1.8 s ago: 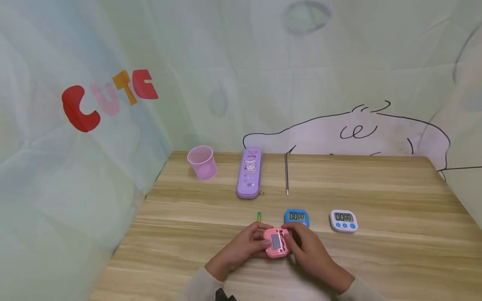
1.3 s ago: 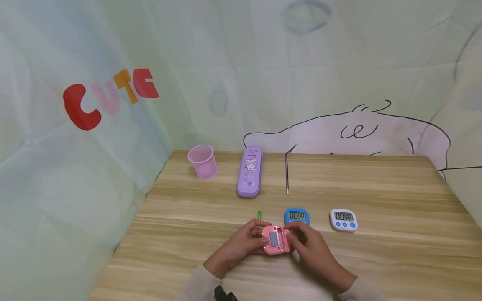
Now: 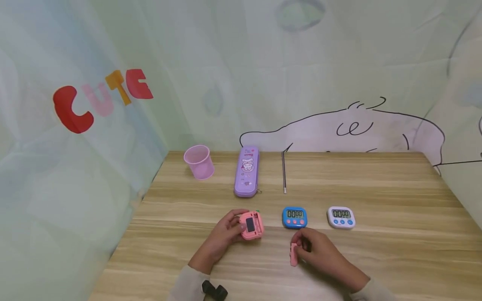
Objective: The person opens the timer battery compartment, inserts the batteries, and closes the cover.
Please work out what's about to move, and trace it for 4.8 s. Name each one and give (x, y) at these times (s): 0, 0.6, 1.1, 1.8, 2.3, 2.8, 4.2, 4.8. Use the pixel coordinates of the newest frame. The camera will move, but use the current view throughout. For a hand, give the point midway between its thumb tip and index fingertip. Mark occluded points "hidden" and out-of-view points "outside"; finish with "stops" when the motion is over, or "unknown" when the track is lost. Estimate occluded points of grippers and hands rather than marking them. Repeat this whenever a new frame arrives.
pink digital timer: (252, 225) (239, 217) (237, 219) (238, 219) (238, 220) hidden (261, 234) (261, 236)
green and yellow battery: (257, 217) (257, 217) (257, 217) (257, 217) (257, 218) (258, 219) (267, 234) (268, 235)
left hand: (238, 217) (226, 209) stops
right hand: (284, 244) (282, 240) (261, 222) (247, 215) (247, 216) (247, 219) (257, 232) (257, 233)

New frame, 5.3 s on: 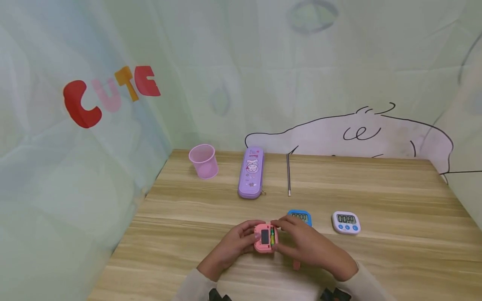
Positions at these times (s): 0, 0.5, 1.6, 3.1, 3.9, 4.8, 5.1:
pink battery cover: (297, 265) (297, 265) (297, 265) (297, 260) (295, 259) (280, 236) (274, 233)
right hand: (261, 233) (261, 237) (261, 238) (285, 255) (284, 257) (270, 230) (264, 227)

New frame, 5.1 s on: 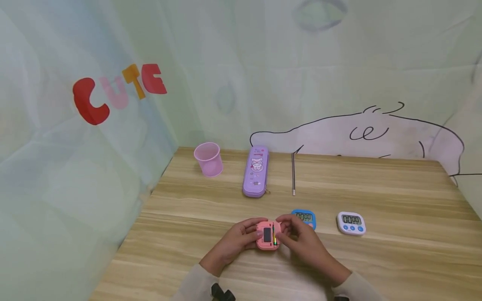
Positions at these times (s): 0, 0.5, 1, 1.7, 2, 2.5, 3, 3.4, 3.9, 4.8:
right hand: (267, 226) (264, 227) (264, 227) (266, 225) (265, 225) (264, 227) (265, 228) (264, 227) (260, 232) (261, 233)

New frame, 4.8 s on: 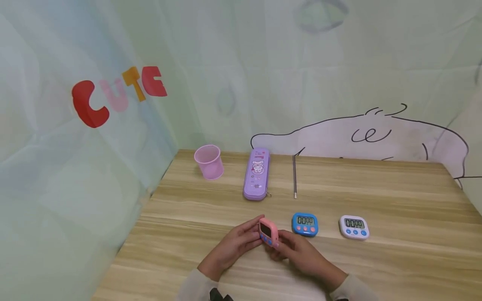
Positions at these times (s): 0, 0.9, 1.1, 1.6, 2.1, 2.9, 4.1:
pink digital timer: (268, 233) (266, 227) (265, 226) (261, 222) stops
left hand: (252, 223) (251, 225) (248, 223) (244, 221) (241, 219) stops
right hand: (262, 237) (265, 226) (265, 225) (261, 223) (257, 220) stops

